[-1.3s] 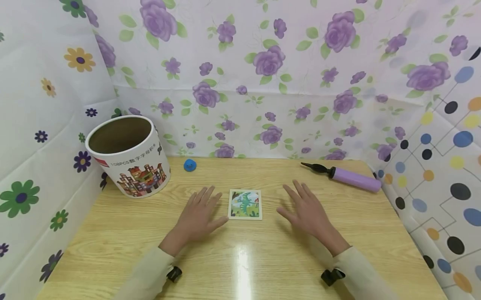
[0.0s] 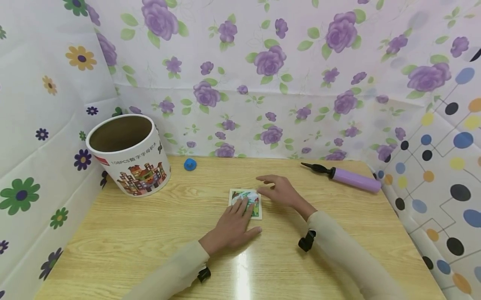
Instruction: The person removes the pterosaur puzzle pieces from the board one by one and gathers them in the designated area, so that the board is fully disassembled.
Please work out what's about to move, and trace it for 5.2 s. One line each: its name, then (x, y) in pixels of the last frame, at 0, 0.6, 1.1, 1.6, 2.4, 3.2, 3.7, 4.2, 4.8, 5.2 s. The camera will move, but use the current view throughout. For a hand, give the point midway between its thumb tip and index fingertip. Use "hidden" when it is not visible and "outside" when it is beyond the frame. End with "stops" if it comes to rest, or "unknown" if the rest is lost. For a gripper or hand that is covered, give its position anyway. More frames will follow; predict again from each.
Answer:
puzzle piece with dark brown corner: (236, 194) (236, 194) (236, 194) (236, 194) (236, 194) (237, 194) (243, 190) (260, 190) (273, 194) (274, 196)
right hand: (254, 183) (241, 185) (237, 188) (232, 192) (232, 193) (232, 190) (239, 184) (258, 184) (269, 187) (269, 190)

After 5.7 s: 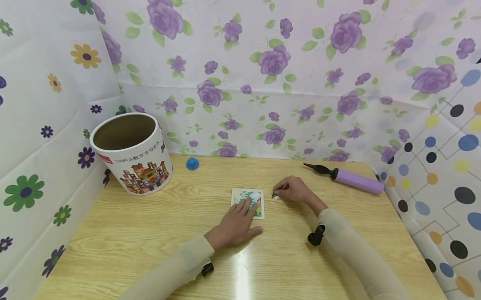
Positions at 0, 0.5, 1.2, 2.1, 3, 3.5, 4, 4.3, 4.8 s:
right hand: (271, 190) (269, 189) (254, 186) (241, 191) stops

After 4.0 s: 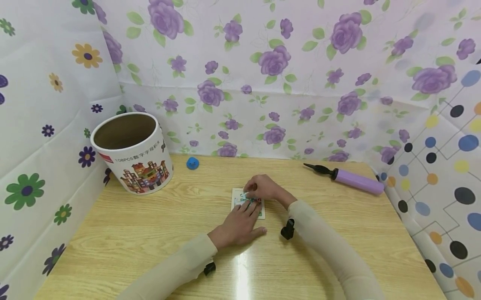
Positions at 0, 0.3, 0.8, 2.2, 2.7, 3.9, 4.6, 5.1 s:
pale blue puzzle piece with teal markings: (247, 195) (247, 195) (247, 195) (285, 192) (289, 195) stops
right hand: (242, 192) (242, 193) (242, 192) (280, 186) (284, 190) (274, 186) (256, 188) (253, 191)

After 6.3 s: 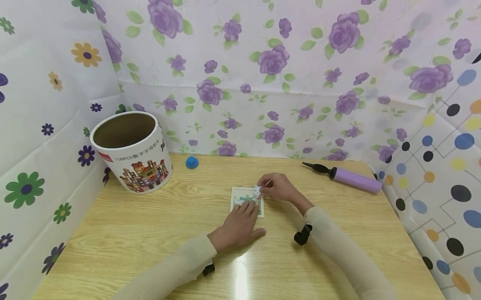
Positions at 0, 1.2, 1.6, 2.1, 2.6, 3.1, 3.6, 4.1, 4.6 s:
pale blue puzzle piece with red spot: (258, 192) (297, 192) (301, 194) stops
right hand: (256, 187) (293, 187) (298, 189) (298, 190) (295, 187) (277, 185) (260, 186) (245, 189) (239, 193)

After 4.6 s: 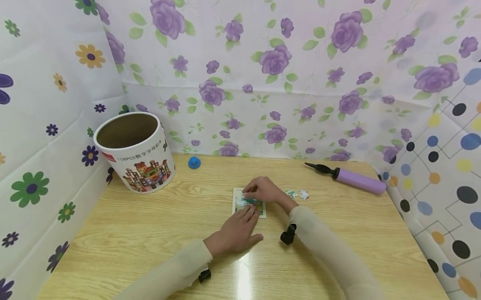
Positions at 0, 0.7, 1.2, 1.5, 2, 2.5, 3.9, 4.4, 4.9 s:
light blue puzzle piece with teal wing tip: (240, 203) (240, 203) (240, 202) (240, 202) (240, 201) (250, 197) (278, 205) stops
right hand: (241, 193) (239, 198) (239, 198) (238, 197) (238, 195) (247, 190) (275, 200) (275, 200) (269, 195)

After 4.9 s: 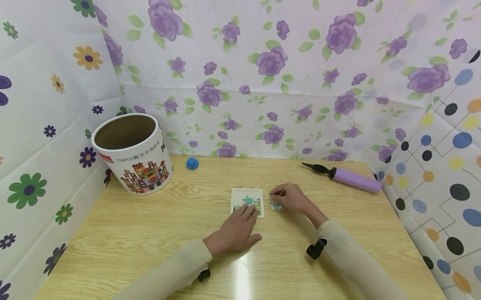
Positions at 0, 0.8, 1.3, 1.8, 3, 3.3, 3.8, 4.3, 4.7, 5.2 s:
teal pterosaur body puzzle piece: (248, 201) (248, 201) (248, 201) (248, 201) (247, 204) (247, 204) (247, 203) (248, 202) (256, 198) (276, 198)
right hand: (267, 195) (249, 193) (243, 195) (244, 197) (244, 196) (244, 196) (244, 196) (244, 193) (253, 188) (272, 190)

